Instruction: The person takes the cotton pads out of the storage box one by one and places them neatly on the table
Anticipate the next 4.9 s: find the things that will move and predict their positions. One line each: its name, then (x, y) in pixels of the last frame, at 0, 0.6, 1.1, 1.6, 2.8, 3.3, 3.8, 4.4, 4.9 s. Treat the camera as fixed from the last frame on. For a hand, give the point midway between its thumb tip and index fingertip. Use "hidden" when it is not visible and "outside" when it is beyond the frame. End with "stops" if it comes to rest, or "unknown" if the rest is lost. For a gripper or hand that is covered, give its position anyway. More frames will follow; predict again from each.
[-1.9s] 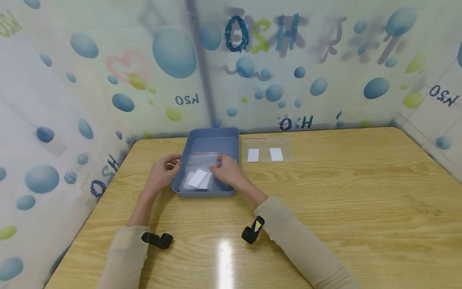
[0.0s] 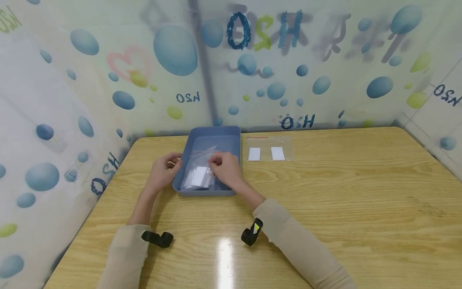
clear zip bag with white cotton pad: (201, 169) (202, 169) (206, 164) (214, 156) (235, 149) (248, 149) (265, 149) (281, 140) (295, 139)
right hand: (204, 164) (206, 159) (212, 152) (222, 142) (244, 137) (256, 137) (272, 136) (291, 130) (304, 130)

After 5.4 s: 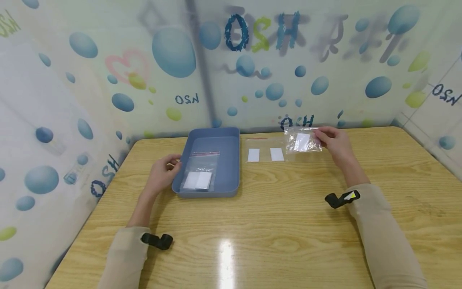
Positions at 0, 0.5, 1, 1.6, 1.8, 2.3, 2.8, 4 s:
clear zip bag with white cotton pad: (302, 140) (310, 144) (315, 149) (314, 150) (313, 150) (310, 150) stops
right hand: (312, 131) (319, 134) (323, 138) (323, 143) (322, 143) (319, 144) (318, 145) (315, 133)

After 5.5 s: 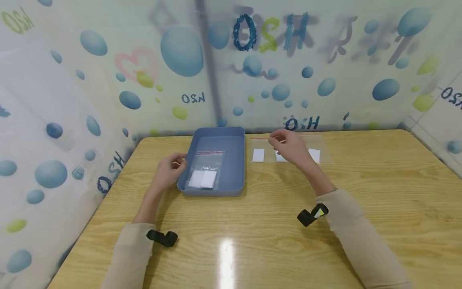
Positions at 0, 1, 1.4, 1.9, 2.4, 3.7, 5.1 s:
right hand: (266, 138) (234, 149) (226, 154) (219, 159) (216, 160) (212, 169) (213, 162)

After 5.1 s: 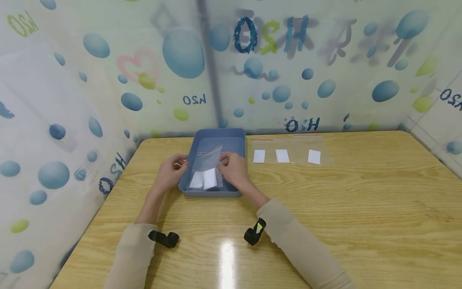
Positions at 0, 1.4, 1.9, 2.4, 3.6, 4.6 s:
clear zip bag with white cotton pad: (209, 171) (225, 165) (237, 160) (246, 159) (279, 152) (301, 148)
right hand: (214, 163) (228, 149) (239, 143) (249, 141) (276, 131) (301, 127)

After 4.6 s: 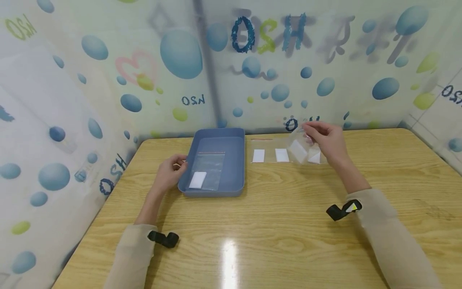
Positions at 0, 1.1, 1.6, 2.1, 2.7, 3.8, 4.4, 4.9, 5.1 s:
clear zip bag with white cotton pad: (300, 147) (323, 144) (333, 145) (340, 148) (347, 149) (348, 149) (345, 149) stops
right hand: (300, 126) (326, 124) (335, 125) (344, 130) (350, 135) (358, 140) (357, 141) stops

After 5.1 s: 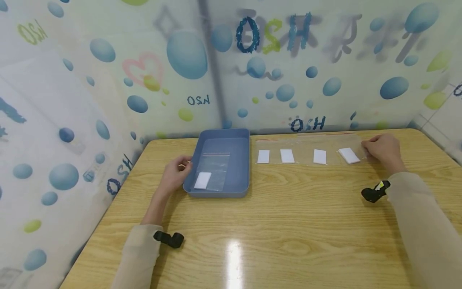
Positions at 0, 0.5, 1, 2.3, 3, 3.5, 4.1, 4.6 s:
right hand: (363, 145) (367, 148) (367, 145) (335, 130) (311, 131) (295, 135) (281, 137) (269, 139)

